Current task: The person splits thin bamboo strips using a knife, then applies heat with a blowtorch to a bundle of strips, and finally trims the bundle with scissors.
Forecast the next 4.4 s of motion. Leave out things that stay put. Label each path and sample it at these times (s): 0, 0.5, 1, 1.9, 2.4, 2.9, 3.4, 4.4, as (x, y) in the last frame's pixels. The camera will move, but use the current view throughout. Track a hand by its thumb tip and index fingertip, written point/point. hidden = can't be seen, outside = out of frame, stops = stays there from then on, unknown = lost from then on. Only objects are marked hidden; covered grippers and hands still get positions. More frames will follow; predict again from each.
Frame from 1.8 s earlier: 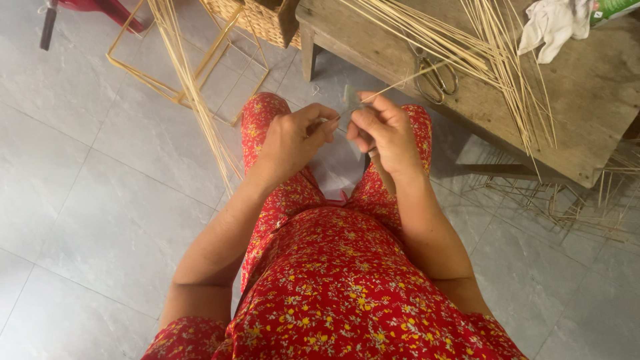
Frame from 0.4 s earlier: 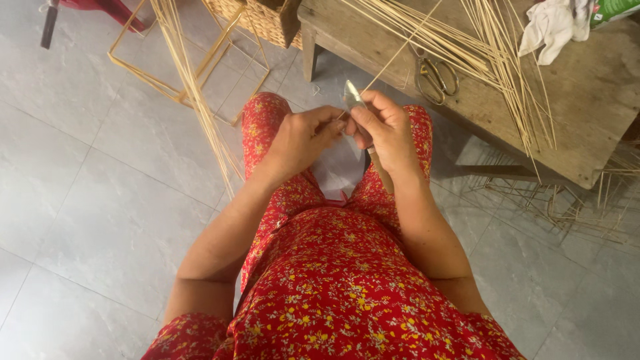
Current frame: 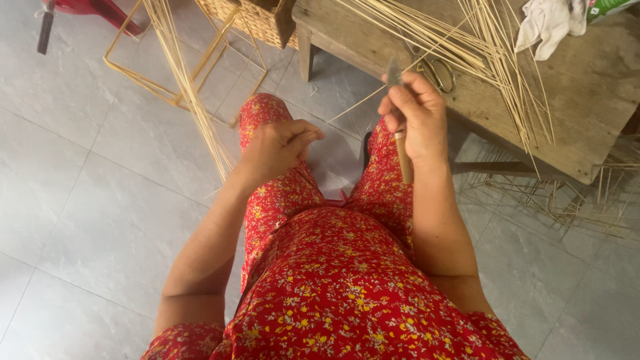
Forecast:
wooden-handled knife: (399, 122) (370, 135) (408, 117) (442, 112) (461, 110) (442, 121) (360, 163) (376, 136)
thin bamboo strip: (375, 94) (338, 112) (309, 124) (285, 136) (273, 137) (150, 81) (219, 83) (328, 88)
left hand: (312, 136)/(319, 132) (329, 121)/(336, 121) (293, 137)/(300, 139) (268, 145)/(277, 147) (249, 148)/(259, 150) (138, 43)/(159, 45) outside (280, 136)/(292, 130)
right hand: (392, 86)/(388, 79) (357, 104)/(352, 98) (406, 83)/(400, 73) (449, 75)/(446, 65) (474, 74)/(473, 64) (452, 83)/(455, 66) (350, 147)/(331, 118) (368, 108)/(362, 76)

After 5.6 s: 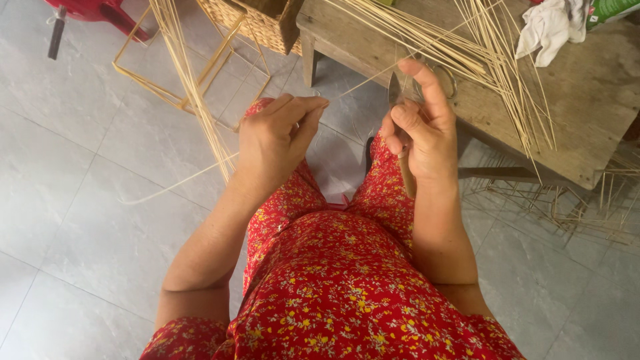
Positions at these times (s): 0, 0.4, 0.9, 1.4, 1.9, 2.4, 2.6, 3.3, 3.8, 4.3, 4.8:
wooden-handled knife: (401, 137) (403, 142) (389, 145) (423, 116) (405, 136) (410, 149) (408, 154) (403, 158) (396, 160) (397, 158) (391, 157)
thin bamboo strip: (322, 105) (336, 119) (335, 119) (324, 116) (209, 70) (164, 43) hidden hidden hidden hidden hidden
thin bamboo strip: hidden hidden hidden hidden hidden hidden hidden hidden hidden (360, 43) (427, 4)
left hand: (317, 112)/(322, 103) (322, 125)/(335, 125) (324, 125)/(336, 125) (318, 120)/(327, 122) (213, 70)/(223, 61) (144, 2)/(132, 20) outside/(145, 1) (195, 41)/(160, 11) (345, 29)/(351, 27) (354, 35)/(360, 34) (427, 8)/(426, 0)
right hand: (395, 105)/(402, 65) (421, 120)/(388, 70) (407, 111)/(403, 64) (440, 79)/(455, 52) (409, 102)/(406, 86) (417, 117)/(411, 109) (416, 122)/(412, 112) (409, 124)/(399, 113) (397, 136)/(385, 116) (396, 134)/(381, 114) (391, 132)/(381, 123)

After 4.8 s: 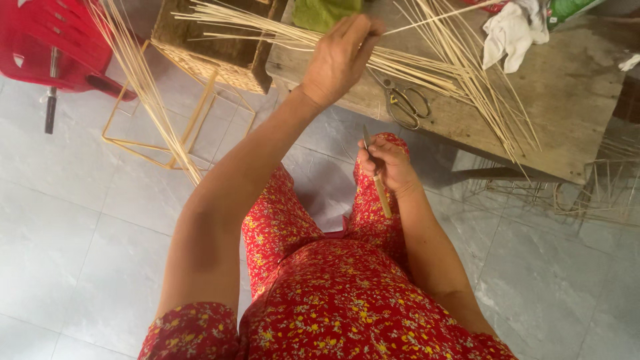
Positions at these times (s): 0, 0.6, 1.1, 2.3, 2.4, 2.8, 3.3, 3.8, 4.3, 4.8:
wooden-handled knife: (375, 171) (387, 174) (377, 183) (410, 168) (381, 189) (377, 174) (439, 146) (353, 185) (392, 157) (443, 142)
thin bamboo strip: (375, 36) (347, 114) (328, 170) (288, 169) (298, 170) (305, 176) (277, 189) (309, 166) (299, 180) (265, 188)
left hand: (377, 39)/(373, 33) (351, 118)/(361, 115) (320, 178)/(331, 177) (280, 177)/(291, 181) (293, 176)/(303, 180) (293, 185)/(304, 188) (270, 195)/(279, 200) (301, 174)/(310, 178) (287, 188)/(298, 191) (270, 186)/(280, 191)
right hand: (372, 148)/(361, 141) (385, 151)/(373, 128) (362, 154)/(353, 138) (410, 129)/(411, 103) (367, 153)/(363, 127) (365, 141)/(358, 132) (446, 106)/(443, 99) (337, 163)/(330, 141) (385, 125)/(380, 116) (450, 103)/(451, 91)

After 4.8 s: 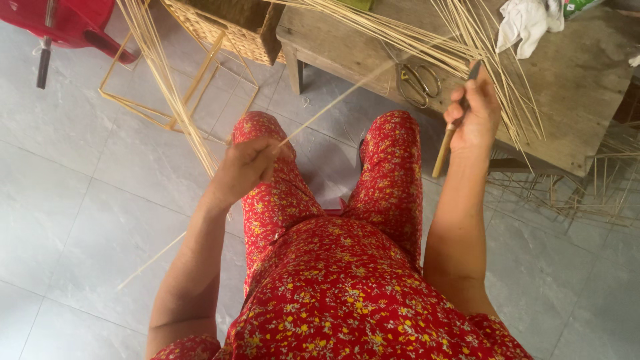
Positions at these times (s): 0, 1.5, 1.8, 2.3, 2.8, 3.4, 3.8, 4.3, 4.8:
wooden-handled knife: (455, 118) (420, 139) (362, 153) (439, 112) (386, 142) (415, 119) (388, 156) (369, 148) (372, 146)
thin bamboo strip: (272, 151) (291, 138) (315, 137) (293, 143) (326, 127) (311, 141) (165, 36) (304, 103) (319, 123)
left hand: (277, 148)/(287, 156) (282, 146)/(292, 153) (305, 145)/(313, 152) (298, 140)/(306, 146) (318, 132)/(325, 132) (297, 146)/(304, 151) (182, 53)/(189, 44) (302, 106)/(307, 95) (317, 122)/(319, 114)
right hand: (467, 77)/(468, 65) (421, 98)/(418, 80) (345, 126)/(336, 118) (446, 69)/(443, 57) (370, 109)/(363, 92) (418, 79)/(414, 68) (378, 127)/(363, 119) (363, 119)/(356, 92) (366, 113)/(359, 91)

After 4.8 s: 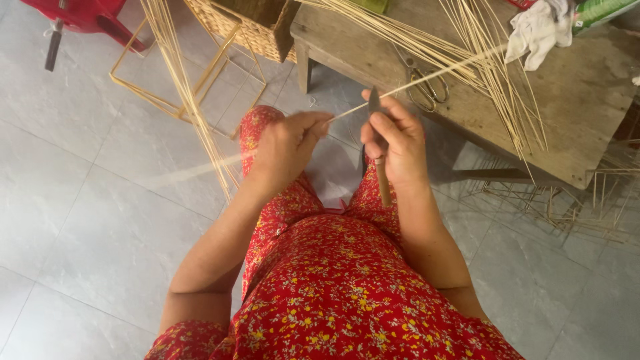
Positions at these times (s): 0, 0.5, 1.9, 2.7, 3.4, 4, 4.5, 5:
wooden-handled knife: (379, 148) (388, 141) (450, 126) (415, 125) (458, 113) (405, 156) (387, 140) (442, 116)
thin bamboo strip: (328, 121) (321, 131) (291, 138) (300, 144) (301, 151) (295, 140) (305, 143) (299, 145)
left hand: (327, 120)/(329, 113) (310, 140)/(316, 142) (278, 146)/(289, 148) (277, 155)/(289, 157) (282, 159)/(291, 163) (281, 150)/(290, 153) (289, 153)/(297, 158) (269, 162)/(279, 163)
right hand: (376, 115)/(369, 93) (382, 105)/(375, 97) (462, 94)/(459, 70) (410, 89)/(405, 83) (469, 74)/(466, 66) (396, 115)/(391, 88) (376, 106)/(369, 100) (446, 79)/(459, 54)

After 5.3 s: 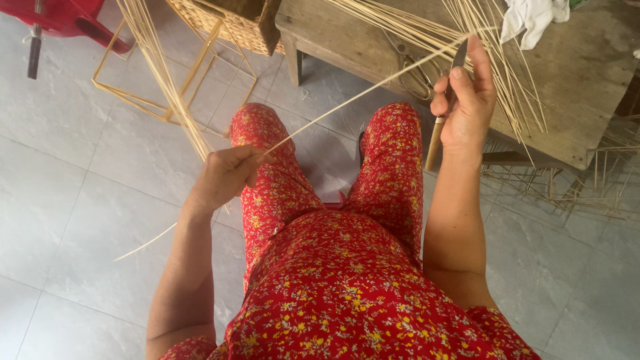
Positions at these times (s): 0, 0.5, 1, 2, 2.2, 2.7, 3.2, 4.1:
wooden-handled knife: (446, 105) (452, 95) (452, 95) (383, 154) (352, 147) (381, 122) (448, 91) (399, 119)
thin bamboo strip: (290, 137) (291, 135) (292, 134) (293, 135) (309, 141) (292, 149) (268, 158) (298, 151)
left hand: (259, 158)/(269, 158) (259, 157)/(270, 158) (260, 157)/(270, 156) (283, 140)/(295, 151) (299, 144)/(312, 155) (283, 152)/(296, 163) (259, 161)/(273, 170) (292, 154)/(301, 164)
right hand: (452, 67)/(467, 37) (465, 55)/(494, 18) (465, 57)/(497, 20) (360, 118)/(352, 88) (332, 131)/(321, 109) (367, 89)/(363, 86) (461, 44)/(456, 42) (394, 86)/(390, 80)

